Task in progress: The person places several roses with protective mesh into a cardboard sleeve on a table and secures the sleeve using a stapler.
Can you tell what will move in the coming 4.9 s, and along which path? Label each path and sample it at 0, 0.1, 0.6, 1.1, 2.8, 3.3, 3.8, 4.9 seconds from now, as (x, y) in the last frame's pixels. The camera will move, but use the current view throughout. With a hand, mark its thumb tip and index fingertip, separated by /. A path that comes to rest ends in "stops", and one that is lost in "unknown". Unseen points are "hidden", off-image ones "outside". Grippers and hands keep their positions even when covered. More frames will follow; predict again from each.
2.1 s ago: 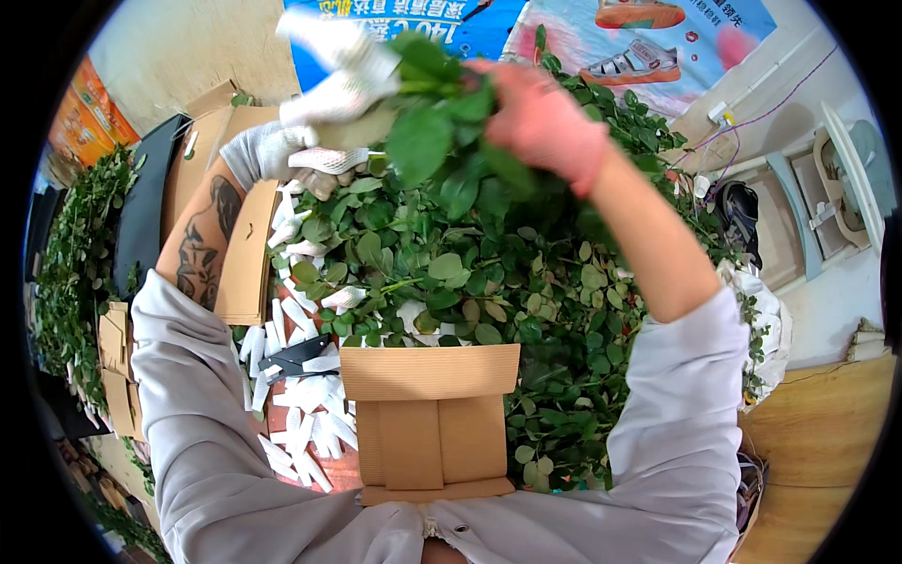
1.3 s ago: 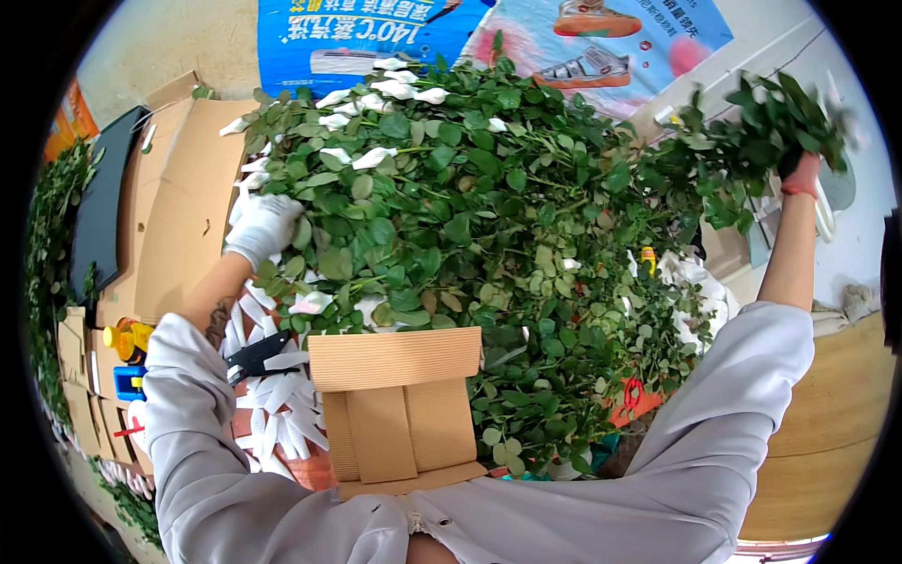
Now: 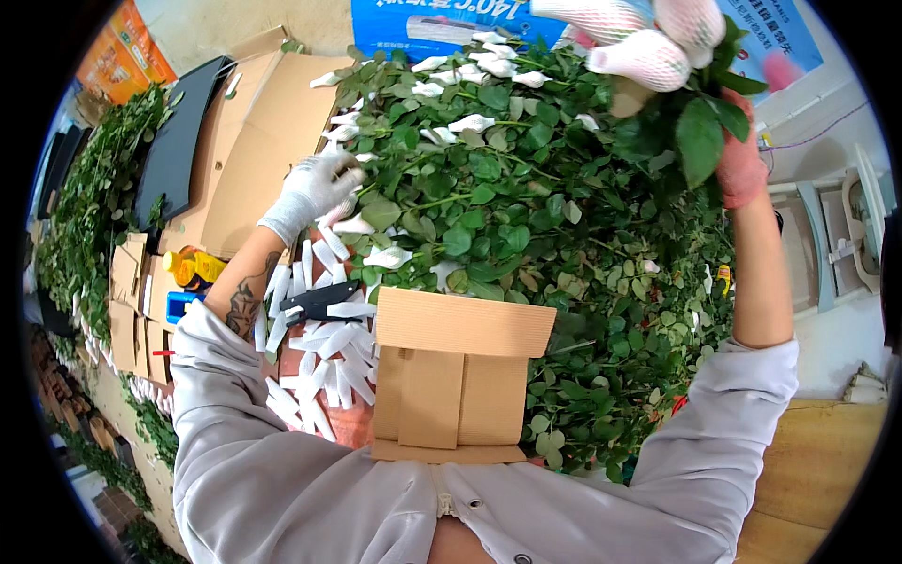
bunch of leafy roses: (684, 106) (699, 108) (684, 111) (556, 106) (821, 245) hidden hidden (883, 227)
single rose with mesh-covered bud: (369, 195) (386, 210) (388, 233) (351, 188) hidden hidden hidden hidden
left hand: (357, 186)/(355, 173) (372, 229)/(367, 206) (358, 263)/(367, 245) (343, 177)/(355, 194) (552, 136)/(552, 155) (492, 157)/(496, 115) (601, 118)/outside (483, 123)/(505, 67)
right hand: (685, 102)/(693, 63) (703, 98)/(712, 59) (689, 97)/(691, 55) (562, 103)/(546, 51) unknown

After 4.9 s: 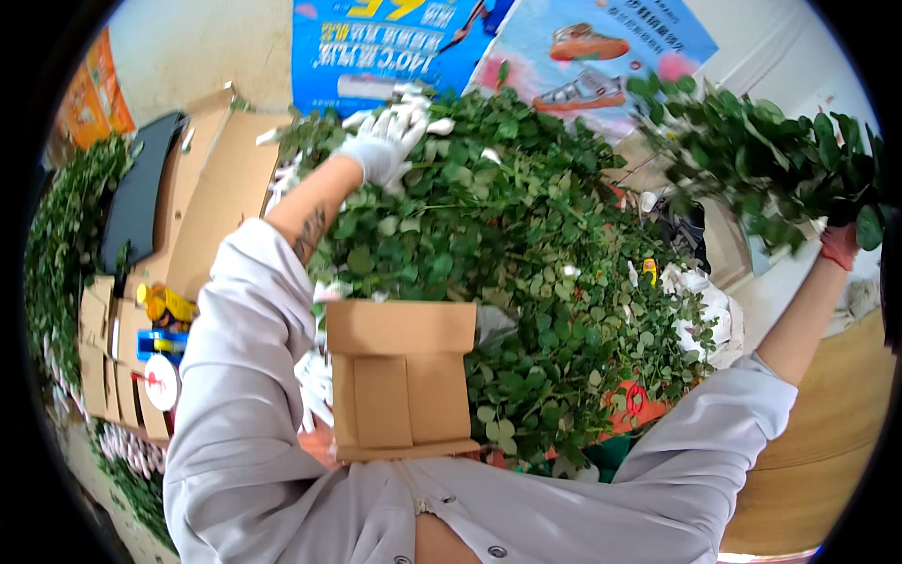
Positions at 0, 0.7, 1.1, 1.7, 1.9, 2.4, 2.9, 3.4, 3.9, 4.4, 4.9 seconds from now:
bunch of leafy roses: (775, 162) (460, 394) (435, 403) (445, 400) (431, 403) (437, 400) (438, 407) (440, 397) (447, 401) (447, 392) (442, 392)
left hand: (405, 165)/(420, 116) (326, 386)/(339, 356) (366, 428)/(378, 392) (330, 437)/(332, 418) (362, 455)/(366, 436) (371, 456)/(377, 440) (366, 454)/(372, 435) (361, 449)/(349, 430) (364, 421)/(366, 404) (353, 411)/(357, 390) (354, 385)/(349, 367)
right hand: (788, 175)/(802, 152) (456, 413)/(455, 369) (467, 446)/(450, 409) (447, 452)/(429, 431) (437, 450)/(416, 434) (417, 434)/(420, 416) (463, 398)/(452, 358) (425, 441)/(407, 418) (436, 459)/(426, 438) (428, 450)/(410, 428) (417, 448)/(406, 427)

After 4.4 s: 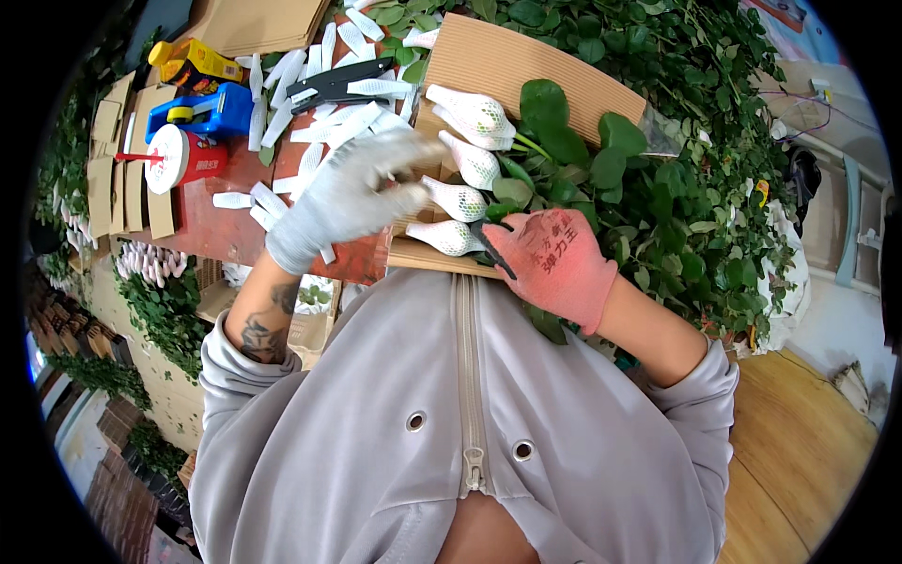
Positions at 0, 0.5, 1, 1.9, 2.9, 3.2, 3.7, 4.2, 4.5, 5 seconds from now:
white mesh bud sleeve: (457, 199) (457, 199) (457, 199) (457, 199) (356, 180) hidden hidden hidden hidden hidden
white mesh bud sleeve: (472, 162) (475, 160) (471, 166) (471, 166) (471, 166) (471, 166) (471, 166) (471, 178) (372, 126) hidden
left hand: (428, 187)/(442, 158) (437, 152)/(435, 128) (423, 248)/(414, 220) (441, 285)/(460, 255) (362, 195)/(386, 149) (462, 275)/(474, 228) (460, 269)/(475, 233) (441, 182)/(447, 160) (352, 138)/(355, 114) (487, 263)/(486, 195)
right hand: (511, 269)/(498, 231) (503, 262)/(497, 228) (511, 263)/(491, 227) (516, 266)/(501, 232) (503, 240)/(492, 218) (517, 237)/(524, 192) (521, 212)/(514, 167) (522, 207)/(516, 168) (516, 206)/(511, 168) (562, 185)/(564, 154)

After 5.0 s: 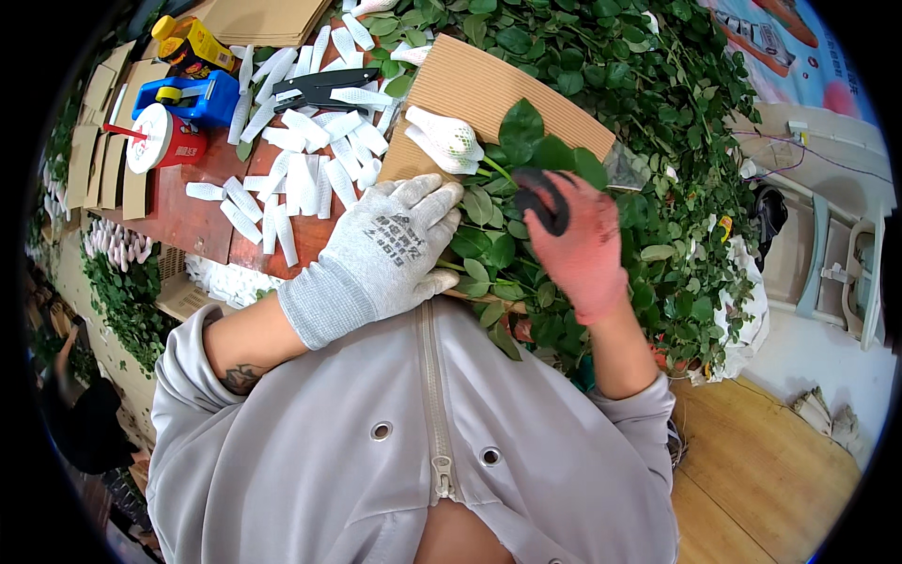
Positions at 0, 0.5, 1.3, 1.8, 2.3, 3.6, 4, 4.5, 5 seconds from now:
bunch of leafy roses: (514, 233) (516, 240) (531, 245) (543, 248) (542, 251) (524, 245) (524, 237) (515, 234) (511, 235)
single rose with mesh-covered bud: (486, 159) (498, 164) (704, 177) (796, 311) (794, 337) (584, 98) stops
white mesh bud sleeve: (441, 154) (441, 154) (441, 154) (441, 154) (441, 154) (468, 180) (456, 149) (435, 169) (438, 168)
left hand: (446, 279)/(451, 213) (447, 281)/(449, 213) (445, 280)/(447, 214) (435, 277)/(443, 211) (432, 276)/(444, 214) (438, 275)/(445, 217) (439, 275)/(448, 223) (430, 275)/(443, 219) (403, 169)/(423, 144)
right hand: (525, 209)/(530, 180) (513, 200)/(525, 163) (701, 214)/(715, 173) (823, 319)/(832, 301) (841, 355)/(843, 345) (503, 219)/(515, 184) (487, 196)/(491, 162) (488, 198)/(477, 163) (480, 197)/(478, 165)

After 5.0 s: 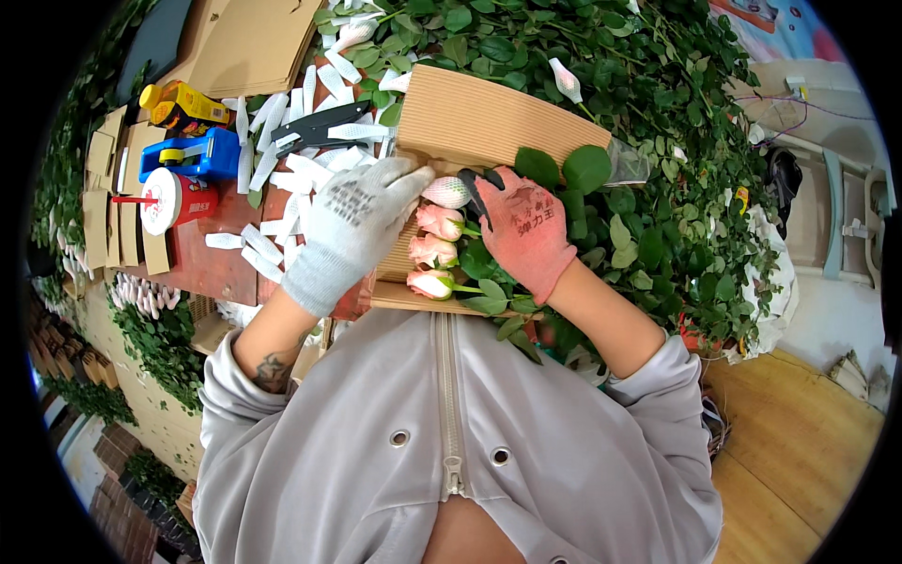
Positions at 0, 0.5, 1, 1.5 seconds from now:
bunch of leafy roses: (521, 247) (521, 252) (530, 251) (551, 248)
white mesh bud sleeve: (443, 190) (328, 138) hidden hidden
left hand: (406, 200)/(421, 173) (295, 170)/(305, 139) (455, 302)/(460, 225) (464, 280)/(466, 204)
right hand: (486, 213)/(480, 183) (485, 212)/(476, 185) (492, 207)/(485, 194) (580, 96)/(583, 89)

